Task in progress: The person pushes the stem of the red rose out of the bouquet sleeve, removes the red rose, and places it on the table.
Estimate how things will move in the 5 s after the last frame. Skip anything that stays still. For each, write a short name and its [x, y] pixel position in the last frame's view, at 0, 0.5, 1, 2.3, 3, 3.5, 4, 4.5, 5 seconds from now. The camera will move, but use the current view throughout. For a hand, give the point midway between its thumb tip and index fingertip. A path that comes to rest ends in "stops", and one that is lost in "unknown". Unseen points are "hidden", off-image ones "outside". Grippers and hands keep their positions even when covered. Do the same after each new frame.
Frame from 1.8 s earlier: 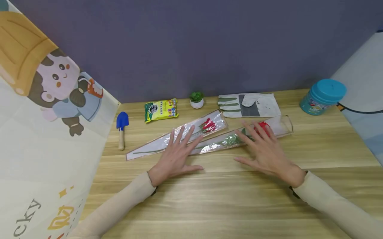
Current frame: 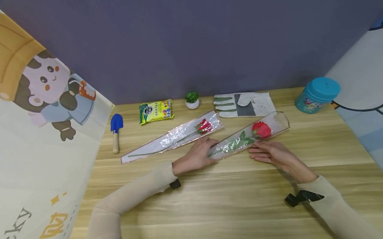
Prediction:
large red rose with leaves: [241, 140] [240, 143] [242, 141] [242, 133] [243, 122] [244, 122] [243, 121] [242, 120] [241, 117]
clear bouquet sleeve with gold trim: [233, 144] [235, 147] [237, 146] [240, 139] [241, 127] [243, 126] [241, 126] stops
left hand: [220, 152] [223, 157] [225, 159] [233, 157] [228, 160] [229, 160] [229, 161] [229, 159] [231, 159]
right hand: [255, 146] [256, 148] [259, 141] [252, 121] [253, 108] [255, 105] [250, 110] [246, 114] [246, 118]

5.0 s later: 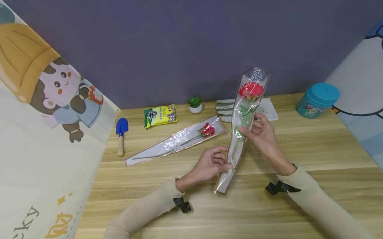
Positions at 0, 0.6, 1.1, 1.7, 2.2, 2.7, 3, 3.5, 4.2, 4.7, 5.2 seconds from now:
left hand: [233, 160] [234, 159] [233, 155] [235, 156] [235, 162] [235, 150] [234, 153] [237, 157] [235, 158] [235, 157] [234, 153]
right hand: [247, 120] [247, 126] [241, 130] [243, 125] [246, 118] [245, 119] [245, 119] [254, 109] [250, 113] [248, 114] [243, 120]

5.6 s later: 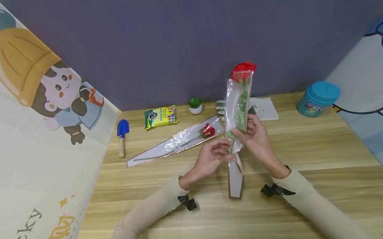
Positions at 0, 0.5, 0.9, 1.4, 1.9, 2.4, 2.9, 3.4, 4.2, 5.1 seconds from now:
large red rose with leaves: [241, 115] [243, 113] [244, 112] [253, 106] [251, 107] [248, 107] [250, 110] [250, 111] [249, 114] [240, 110]
clear bouquet sleeve with gold trim: [235, 135] [236, 133] [236, 135] [244, 132] [242, 133] [240, 134] [240, 138] [239, 138] [237, 141] [229, 144]
left hand: [234, 151] [232, 150] [234, 151] [233, 157] [235, 139] [236, 141] [235, 144] [235, 145] [233, 145] [228, 141]
right hand: [239, 124] [239, 125] [240, 123] [249, 116] [246, 118] [246, 118] [251, 111] [250, 112] [248, 116] [237, 125]

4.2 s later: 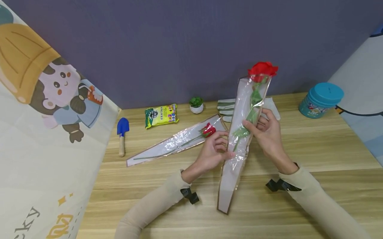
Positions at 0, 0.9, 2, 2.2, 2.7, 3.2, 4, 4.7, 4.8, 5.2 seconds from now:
large red rose with leaves: [252, 114] [243, 110] [246, 103] [253, 99] [253, 101] [246, 105] [250, 111] [257, 116] stops
clear bouquet sleeve with gold trim: [239, 141] [231, 144] [233, 141] [238, 138] [236, 140] [232, 146] [234, 151] [237, 158] stops
right hand: [251, 117] [240, 125] [240, 122] [245, 117] [244, 118] [239, 124] [262, 105] [270, 94] stops

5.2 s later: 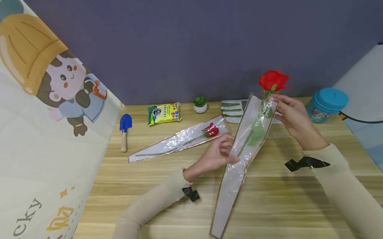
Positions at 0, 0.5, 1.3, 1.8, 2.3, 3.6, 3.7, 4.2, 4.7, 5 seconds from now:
large red rose with leaves: [260, 118] [264, 115] [307, 93] [326, 108] [342, 121] [297, 154] [297, 156] [294, 164] stops
clear bouquet sleeve with gold trim: [239, 160] [240, 162] [236, 167] [235, 169] [231, 175] [227, 175] stops
left hand: [241, 153] [242, 153] [240, 157] [236, 161] [236, 163] [230, 160] [230, 160] [230, 160] [228, 159] [224, 159]
right hand: [275, 97] [279, 91] [328, 68] unknown

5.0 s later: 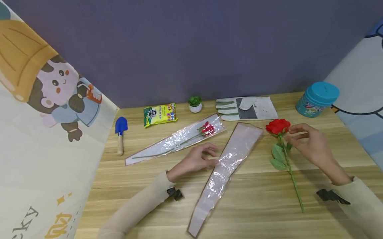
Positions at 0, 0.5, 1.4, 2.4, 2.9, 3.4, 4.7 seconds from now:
small red rosebud in clear sleeve: [178, 139] [178, 139] [178, 139] [183, 143] [185, 148] [194, 144] [240, 109]
left hand: [220, 157] [202, 144] [180, 131] [184, 142] [192, 141] [201, 138] [210, 155]
right hand: [291, 133] [257, 133] [206, 144] [205, 143] [209, 136] [209, 132] [256, 94]

